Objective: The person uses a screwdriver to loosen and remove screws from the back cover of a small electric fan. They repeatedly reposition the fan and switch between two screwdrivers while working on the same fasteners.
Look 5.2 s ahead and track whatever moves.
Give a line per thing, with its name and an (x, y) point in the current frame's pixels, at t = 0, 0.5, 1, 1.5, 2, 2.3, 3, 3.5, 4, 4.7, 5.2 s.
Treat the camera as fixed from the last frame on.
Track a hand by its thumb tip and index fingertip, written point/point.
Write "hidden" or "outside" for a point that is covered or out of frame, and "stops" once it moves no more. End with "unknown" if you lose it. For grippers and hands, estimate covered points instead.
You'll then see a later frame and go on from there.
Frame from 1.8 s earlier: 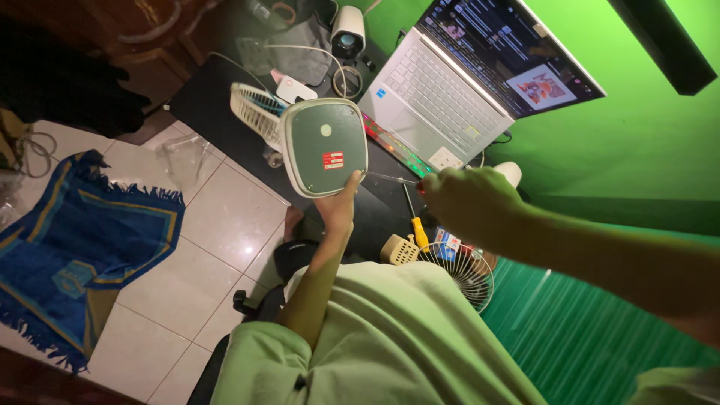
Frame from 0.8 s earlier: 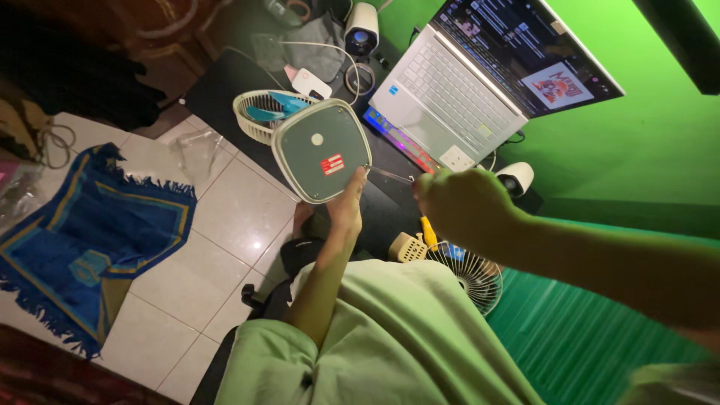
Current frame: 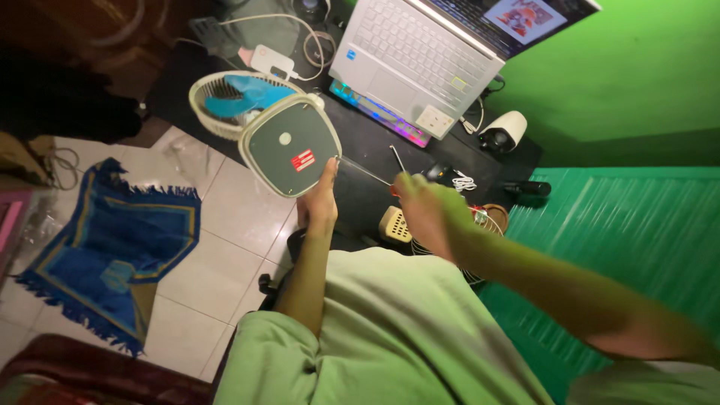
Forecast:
small white fan with blue blades: (276, 133) (280, 133) (281, 139) (281, 141) (290, 137) (286, 136) (288, 140) (284, 137) (281, 139) (287, 135) (289, 134)
red-handled screwdriver: (390, 186) (435, 193) (416, 189) (402, 189) (404, 187) (413, 181) (408, 182) (405, 188) (394, 194) (398, 190) (398, 189)
left hand: (332, 163)/(316, 151) (333, 164)/(320, 152) (337, 170)/(324, 159) (338, 171)/(323, 158) (341, 170)/(323, 158) (342, 168)/(323, 158) (345, 171)/(325, 158) (342, 169)/(323, 158) (342, 170)/(326, 160) stops
right hand: (401, 204)/(405, 188) (406, 209)/(409, 197) (403, 200)/(408, 198) (400, 199)/(408, 210) (400, 204)/(410, 206) (409, 199)/(423, 195) (410, 205)/(421, 200) (405, 205)/(419, 204) (404, 201)/(409, 208) (404, 200)/(413, 204) (405, 198)/(412, 211)

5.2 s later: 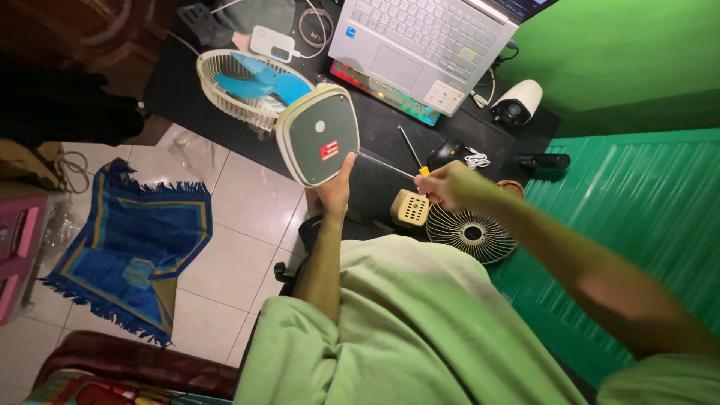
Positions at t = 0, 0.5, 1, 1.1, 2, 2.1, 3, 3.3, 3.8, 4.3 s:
small white fan with blue blades: (294, 119) (298, 121) (284, 121) (284, 119) (270, 131) (263, 133) (260, 128) (265, 125) (256, 125) (272, 129)
red-handled screwdriver: (412, 177) (414, 174) (429, 130) (423, 119) (333, 149) stops
left hand: (352, 154)/(337, 143) (352, 155)/(337, 144) (340, 151)/(327, 143) (340, 149)/(329, 143) (326, 154)/(316, 149) (319, 157)/(313, 150) (302, 160)/(292, 158) (307, 161)/(300, 161) (298, 164)/(295, 163) (263, 143)/(263, 132)
right hand: (417, 181)/(424, 193) (414, 182)/(427, 188) (428, 159)/(430, 175) (415, 147)/(419, 156) (394, 128)/(396, 121) (394, 130)/(396, 124) (385, 120)/(392, 120) (336, 97)/(335, 97) (227, 78)/(235, 71) (252, 80)/(260, 76)

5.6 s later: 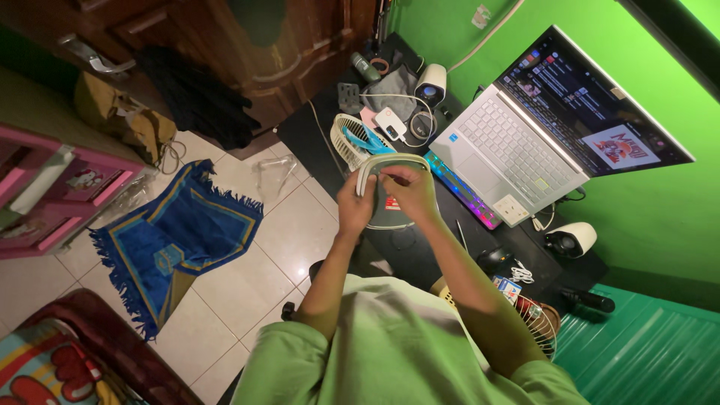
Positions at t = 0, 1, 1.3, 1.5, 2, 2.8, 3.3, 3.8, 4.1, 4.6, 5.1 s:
small white fan with blue blades: (380, 174) (388, 171) (388, 171) (388, 171) (388, 172) (387, 170) (387, 170) (388, 173) (391, 175) (397, 178) (393, 182)
red-handled screwdriver: (443, 199) (443, 199) (443, 199) (443, 199) (443, 199) (443, 199) (443, 199) (443, 199) (443, 199) (466, 222) (525, 219)
left hand: (372, 177)/(369, 166) (385, 177)/(382, 164) (386, 177)/(383, 164) (387, 177)/(383, 164) (387, 176)/(383, 163) (386, 177)/(382, 164) (387, 174)/(382, 163) (383, 172)/(377, 162) (384, 173)/(377, 162) (390, 176)/(385, 163) (389, 182)/(382, 170)
right hand: (383, 178)/(382, 173) (388, 174)/(388, 169) (388, 172)/(391, 168) (387, 172)/(393, 167) (388, 175)/(393, 170) (383, 170)/(395, 176) (387, 173)/(396, 172) (409, 178)/(416, 177) (461, 212)/(463, 217) (438, 241)/(447, 239) (486, 251)/(484, 244)

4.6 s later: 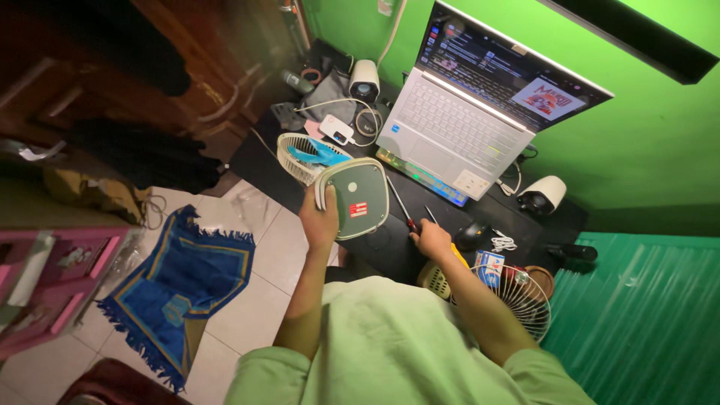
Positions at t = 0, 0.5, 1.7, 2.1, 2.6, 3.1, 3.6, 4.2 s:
red-handled screwdriver: (405, 214) (398, 209) (222, 235) (265, 232) (342, 241) (347, 249) (295, 262) (261, 274)
right hand: (412, 233)/(420, 229) (445, 234)/(443, 227) (410, 239)/(412, 224) (400, 249)/(401, 231) (405, 243)/(415, 229) (408, 237)/(418, 219) (401, 237)/(416, 217) (410, 229)/(428, 212)

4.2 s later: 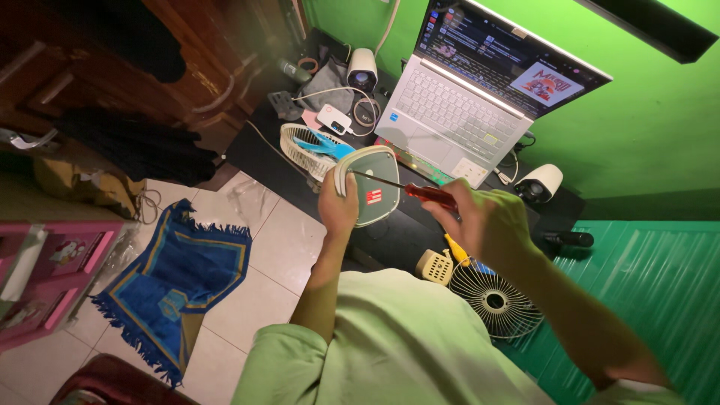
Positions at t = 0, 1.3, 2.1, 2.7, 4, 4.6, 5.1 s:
red-handled screwdriver: (405, 188) (400, 185) (399, 182) (408, 204) (433, 210) stops
left hand: (351, 175)/(344, 165) (352, 177)/(344, 166) (353, 178)/(343, 167) (360, 182)/(346, 169) (376, 189)/(363, 174) (378, 189)/(365, 174) (382, 194)/(370, 174)
right hand: (430, 210)/(448, 192) (418, 206)/(435, 184) (419, 200)/(441, 186) (424, 225)/(431, 220) (445, 221)/(457, 220) (444, 220)/(452, 223) (442, 223)/(450, 212)

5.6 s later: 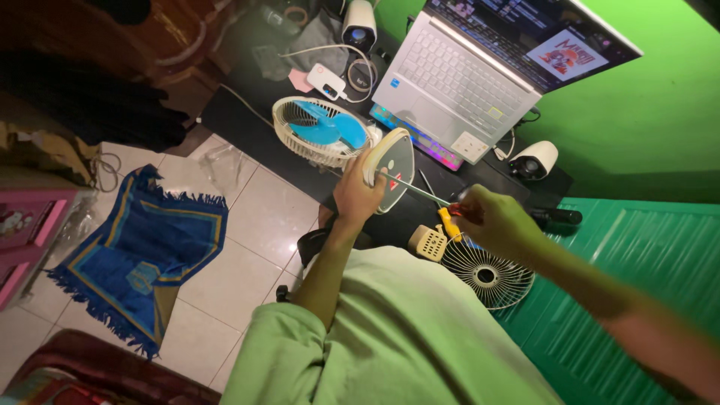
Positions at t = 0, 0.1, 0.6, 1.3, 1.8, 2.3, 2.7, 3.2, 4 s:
small white fan with blue blades: (349, 147) (354, 150) (359, 149) (364, 140) (363, 145) stops
red-handled screwdriver: (443, 202) (446, 202) (455, 208) (448, 219) (444, 228) (447, 227) (453, 228) (444, 234) (451, 230)
left hand: (384, 171)/(370, 148) (390, 173)/(374, 148) (403, 178)/(391, 152) (397, 182)/(385, 159) stops
right hand: (454, 217)/(461, 205) (458, 218)/(466, 210) (463, 220)/(472, 215) (459, 237)/(471, 231) (451, 233)/(456, 243) (451, 239)/(456, 241) (457, 238)/(467, 237) (451, 242)/(456, 247) (457, 243)/(467, 239)

